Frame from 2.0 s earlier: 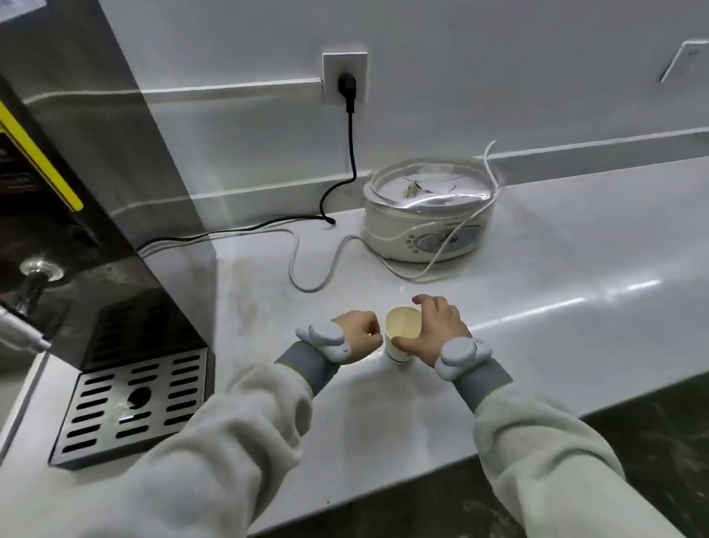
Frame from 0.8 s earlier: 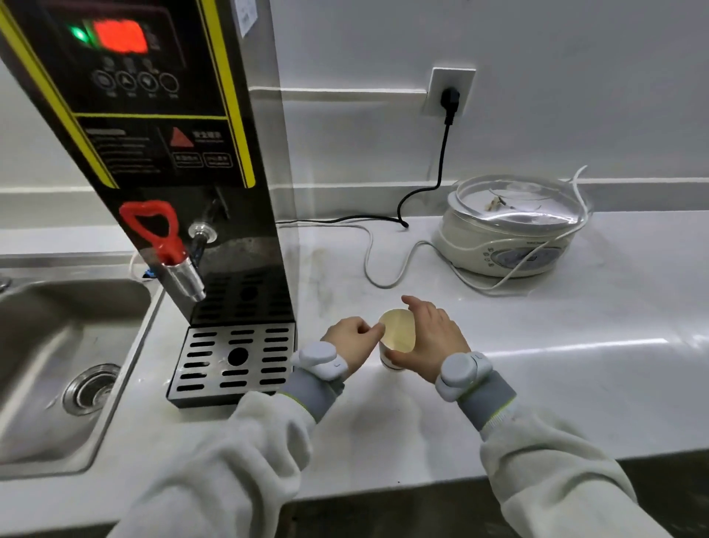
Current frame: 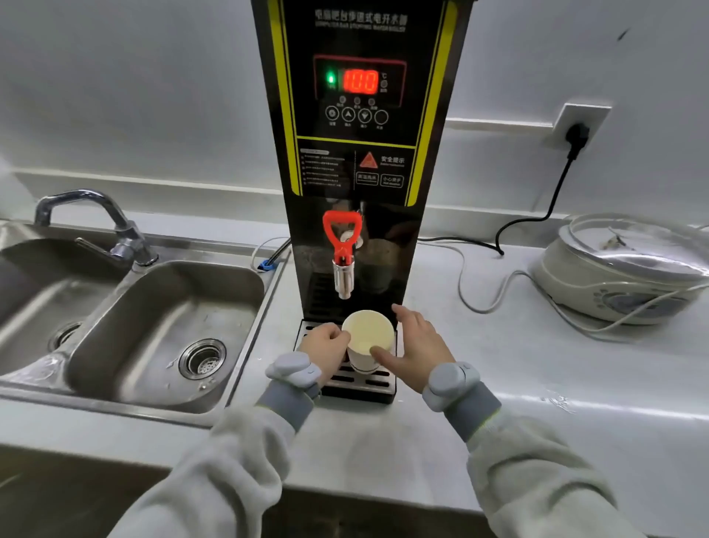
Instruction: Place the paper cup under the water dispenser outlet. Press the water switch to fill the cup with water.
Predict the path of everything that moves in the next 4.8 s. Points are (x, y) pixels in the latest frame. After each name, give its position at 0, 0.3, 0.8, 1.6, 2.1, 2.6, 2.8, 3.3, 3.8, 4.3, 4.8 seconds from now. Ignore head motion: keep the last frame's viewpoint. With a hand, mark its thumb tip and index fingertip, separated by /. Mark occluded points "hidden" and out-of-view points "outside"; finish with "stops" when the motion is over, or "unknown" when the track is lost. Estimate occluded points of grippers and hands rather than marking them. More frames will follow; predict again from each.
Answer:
white paper cup: (367, 338) (345, 334) (343, 338) stops
left hand: (344, 334)/(342, 348) (321, 332)/(321, 343) (324, 332)/(322, 343) (314, 215)/(322, 209) (334, 212)/(338, 216) (333, 217)/(332, 226) stops
right hand: (371, 347)/(391, 305) (375, 324)/(382, 346) (370, 331)/(373, 346) (368, 226)/(361, 225) (351, 217)/(347, 217) (352, 224)/(349, 226) stops

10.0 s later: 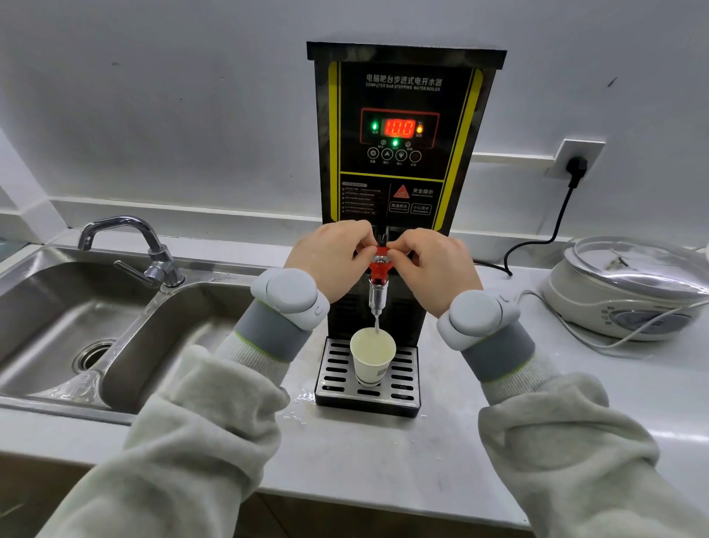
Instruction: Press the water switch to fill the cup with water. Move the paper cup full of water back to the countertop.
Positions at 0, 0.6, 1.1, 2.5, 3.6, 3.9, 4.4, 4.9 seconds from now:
white paper cup: (372, 355) (372, 355) (372, 355) (370, 347) (381, 350) (402, 352) (463, 361) (492, 339)
left hand: (373, 243)/(371, 252) (373, 242)/(371, 251) (375, 235)/(373, 244) (329, 340)/(335, 337) (339, 365)/(326, 372) (363, 378)/(350, 383) (429, 371)/(428, 369) (477, 341)/(471, 315)
right hand: (389, 247)/(387, 250) (389, 247)/(388, 252) (390, 241)/(386, 245) (359, 364)/(382, 312) (370, 362)/(386, 310) (390, 365)/(406, 312) (446, 372)/(462, 321) (475, 350)/(492, 308)

